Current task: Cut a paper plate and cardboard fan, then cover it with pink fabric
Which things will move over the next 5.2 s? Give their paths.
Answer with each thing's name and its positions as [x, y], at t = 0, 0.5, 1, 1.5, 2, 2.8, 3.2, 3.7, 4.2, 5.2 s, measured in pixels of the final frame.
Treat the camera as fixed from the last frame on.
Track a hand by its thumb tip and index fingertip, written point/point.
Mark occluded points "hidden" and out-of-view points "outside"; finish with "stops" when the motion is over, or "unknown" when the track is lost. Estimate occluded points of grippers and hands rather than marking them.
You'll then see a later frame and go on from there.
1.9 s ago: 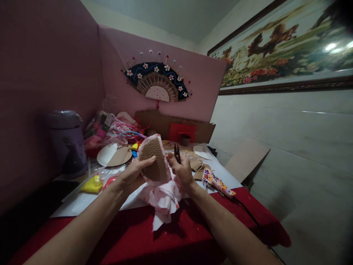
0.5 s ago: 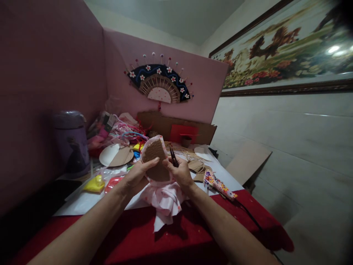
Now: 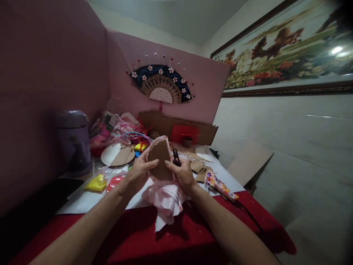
cardboard fan piece with pink fabric: [160, 159] [160, 160] [158, 160] [153, 154] [138, 145] [138, 148] [139, 149] [138, 151] [138, 151] [142, 148]
black thread snips: [176, 158] [177, 157] [175, 158] [176, 157] [167, 165] [167, 167] [167, 167] [164, 167] [165, 166] [168, 165]
left hand: [163, 161]/[162, 145] [161, 156]/[159, 141] [162, 160]/[162, 149] [157, 154]/[156, 149] [138, 144]/[139, 137] [136, 146]/[138, 140] [138, 147]/[139, 140] [136, 148]/[137, 141] [138, 148]/[138, 142] [141, 146]/[143, 139]
right hand: [165, 161]/[168, 165] [166, 161]/[168, 163] [164, 162]/[167, 166] [169, 157]/[168, 163] [167, 159]/[164, 173] [166, 161]/[163, 175] [166, 160]/[163, 174] [165, 161]/[162, 176] [166, 160]/[163, 176] [166, 159]/[162, 173]

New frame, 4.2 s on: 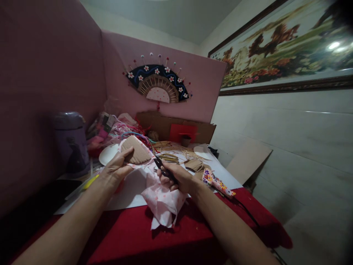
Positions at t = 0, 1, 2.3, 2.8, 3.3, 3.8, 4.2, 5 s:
left hand: [135, 149]/[135, 142] [138, 146]/[139, 139] [138, 146]/[140, 140] [137, 146]/[140, 140] [138, 146]/[141, 140] [139, 147]/[142, 141] [140, 148]/[145, 142] [142, 149]/[144, 144]

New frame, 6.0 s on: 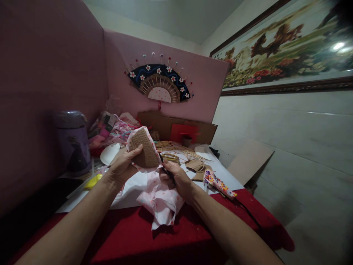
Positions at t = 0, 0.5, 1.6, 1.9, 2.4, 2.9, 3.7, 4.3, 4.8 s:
left hand: [144, 148]/[147, 143] [146, 148]/[148, 143] [148, 149]/[150, 144] [147, 149]/[149, 143] [148, 148]/[149, 144] [149, 149]/[150, 145] stops
right hand: [164, 159]/[160, 172] [164, 158]/[166, 168] [166, 156]/[167, 167] stops

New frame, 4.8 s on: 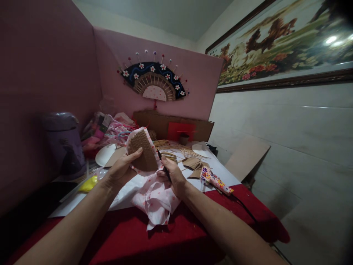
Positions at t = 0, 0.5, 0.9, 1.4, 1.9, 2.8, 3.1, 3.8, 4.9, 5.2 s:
cardboard fan piece with pink fabric: [142, 150] [142, 150] [142, 151] [141, 150] [141, 150] [142, 151] [143, 151] [132, 145] [136, 148] [136, 148]
left hand: [145, 150]/[145, 144] [145, 150]/[145, 144] [145, 151]/[145, 144] [144, 150]/[144, 145] [145, 150]/[144, 144] [145, 151]/[145, 145] [146, 152]/[145, 146] [130, 146]/[134, 139] [136, 149]/[137, 140] [135, 148]/[136, 141]
right hand: [162, 154]/[164, 164] [161, 153]/[161, 162] [162, 155]/[163, 163] [161, 154]/[162, 162] [161, 155]/[163, 163] [161, 154]/[164, 162] [161, 154]/[163, 162] [164, 154]/[165, 159] [159, 156]/[157, 169] [159, 154]/[155, 169]

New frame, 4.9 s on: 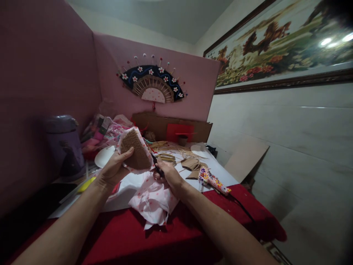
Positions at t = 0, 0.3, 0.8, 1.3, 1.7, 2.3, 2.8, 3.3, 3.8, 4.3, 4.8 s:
cardboard fan piece with pink fabric: [135, 149] [134, 149] [136, 151] [137, 151] [139, 152] [139, 152] [138, 152] [140, 154] stops
left hand: [135, 150]/[136, 142] [134, 149]/[135, 142] [137, 151]/[138, 144] [138, 152]/[140, 144] [140, 152]/[140, 146] [140, 152]/[140, 145] [139, 152]/[140, 146] [141, 153]/[142, 148] stops

